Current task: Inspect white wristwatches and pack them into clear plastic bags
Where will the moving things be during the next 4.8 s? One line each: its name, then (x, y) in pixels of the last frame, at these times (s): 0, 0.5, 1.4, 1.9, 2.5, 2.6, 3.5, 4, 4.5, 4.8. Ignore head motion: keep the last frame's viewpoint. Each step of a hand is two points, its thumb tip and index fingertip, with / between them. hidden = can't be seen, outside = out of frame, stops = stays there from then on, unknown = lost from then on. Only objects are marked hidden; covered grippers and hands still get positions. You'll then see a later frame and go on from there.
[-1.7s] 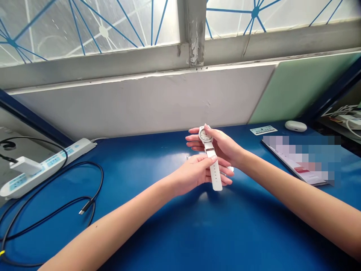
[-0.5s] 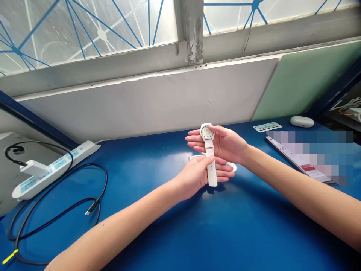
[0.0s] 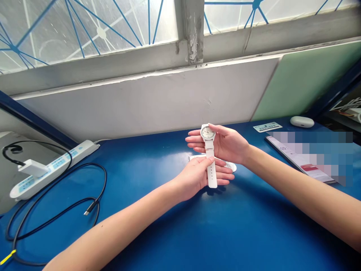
white wristwatch: (210, 151) (210, 151) (209, 152) (211, 153) (211, 152) (211, 150) (202, 139) (210, 150) stops
left hand: (214, 158)/(227, 166) (216, 159)/(227, 167) (216, 155)/(233, 168) (219, 156)/(232, 168) (222, 156)/(230, 165) (219, 155)/(227, 164) (214, 147)/(214, 155) (223, 152)/(226, 171) (218, 149)/(223, 165) (218, 150)/(224, 166)
right hand: (207, 127)/(190, 134) (210, 126)/(190, 133) (201, 133)/(192, 135) (201, 134)/(192, 135) (202, 133)/(193, 135) (203, 131)/(193, 132) (203, 128)/(200, 133) (203, 129)/(192, 138) (207, 123)/(192, 135) (208, 122)/(191, 134)

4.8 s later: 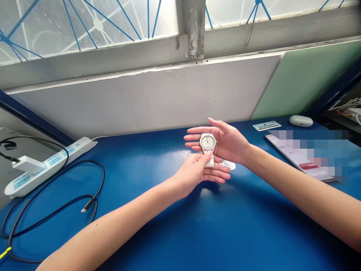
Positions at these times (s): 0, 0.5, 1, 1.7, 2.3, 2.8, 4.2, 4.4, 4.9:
white wristwatch: (208, 147) (207, 146) (208, 149) (207, 143) (212, 157) (215, 160) hidden hidden hidden
left hand: (217, 148)/(223, 164) (212, 147)/(218, 162) (215, 151)/(223, 164) (212, 146)/(214, 158) (208, 160)/(211, 152) (211, 166)/(215, 161) (206, 172)/(212, 156) stops
right hand: (207, 120)/(190, 132) (207, 120)/(190, 133) (203, 125)/(189, 136) (201, 127)/(191, 132) (225, 162)/(215, 157) (227, 167)/(215, 160) (229, 159)/(222, 155) (231, 163)/(219, 158) (230, 161)/(221, 159)

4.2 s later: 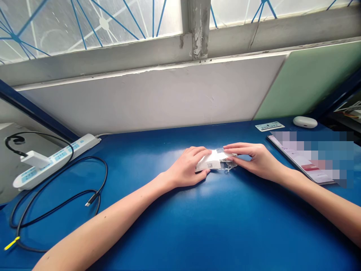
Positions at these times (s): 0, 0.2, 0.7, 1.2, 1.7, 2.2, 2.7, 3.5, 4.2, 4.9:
left hand: (207, 171)/(213, 155) (208, 170)/(215, 155) (208, 170)/(214, 155) (208, 170)/(214, 155) (209, 172)/(212, 156) (213, 177)/(214, 156) stops
right hand: (231, 158)/(223, 154) (232, 163)/(221, 157) (231, 160)/(222, 158) (230, 166)/(218, 161) (234, 155)/(225, 152) (227, 169)/(218, 160) (229, 171)/(217, 161) (226, 169)/(215, 162) stops

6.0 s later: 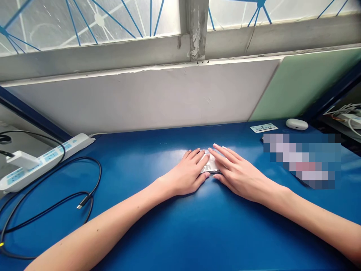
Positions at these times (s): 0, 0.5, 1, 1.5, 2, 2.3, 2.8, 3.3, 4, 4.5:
white wristwatch: hidden hidden (216, 155) (216, 162) (212, 163) stops
clear plastic bag with white card: (210, 163) (214, 163) (217, 155) (215, 167) (213, 167) stops
small white round disc: hidden (227, 169) (206, 169) hidden hidden hidden hidden hidden (209, 145) (209, 145)
left hand: (209, 175)/(213, 157) (209, 174)/(215, 158) (207, 171)/(210, 151) (212, 187)/(209, 143) (214, 189)/(208, 149) (212, 187)/(208, 154) (211, 188)/(207, 152) (210, 183)/(208, 152) (211, 190)/(204, 148) (210, 186)/(202, 147)
right hand: (215, 175)/(208, 162) (227, 157)/(216, 151) (236, 151)/(229, 150) (227, 153)/(221, 154) (223, 164)/(216, 149) (222, 178)/(214, 152) (223, 186)/(214, 150) (224, 182)/(214, 151) stops

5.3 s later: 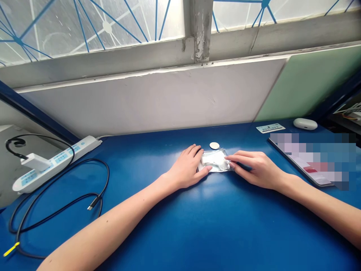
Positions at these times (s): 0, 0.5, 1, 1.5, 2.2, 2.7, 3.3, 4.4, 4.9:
left hand: (211, 167)/(205, 151) (208, 178)/(207, 151) unknown
right hand: (234, 165)/(223, 162) (230, 169)/(221, 150) (229, 169)/(222, 150) (230, 171)/(222, 151) (231, 174)/(223, 152) (230, 174)/(223, 150) stops

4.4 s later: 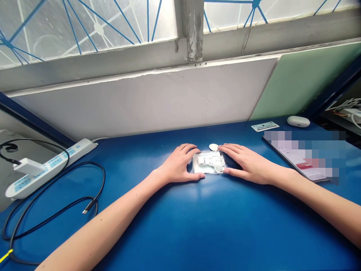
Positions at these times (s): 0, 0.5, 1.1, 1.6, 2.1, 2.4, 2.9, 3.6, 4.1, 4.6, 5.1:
left hand: (205, 178)/(202, 153) (204, 178)/(203, 153) (204, 178)/(202, 152) (204, 173)/(202, 151) (204, 176)/(203, 150) (203, 176)/(201, 139) (204, 182)/(205, 149) (206, 180)/(203, 154) (203, 177)/(201, 155) (204, 176)/(201, 153) (205, 170)/(202, 150)
right hand: (224, 171)/(217, 149) (225, 171)/(217, 149) (226, 172)/(217, 149) (227, 176)/(217, 150) (227, 156)/(220, 152) (226, 158)/(222, 154) (224, 155)/(221, 149) (228, 178)/(216, 151) (228, 174)/(217, 149) (226, 173)/(218, 150) (225, 171)/(219, 147)

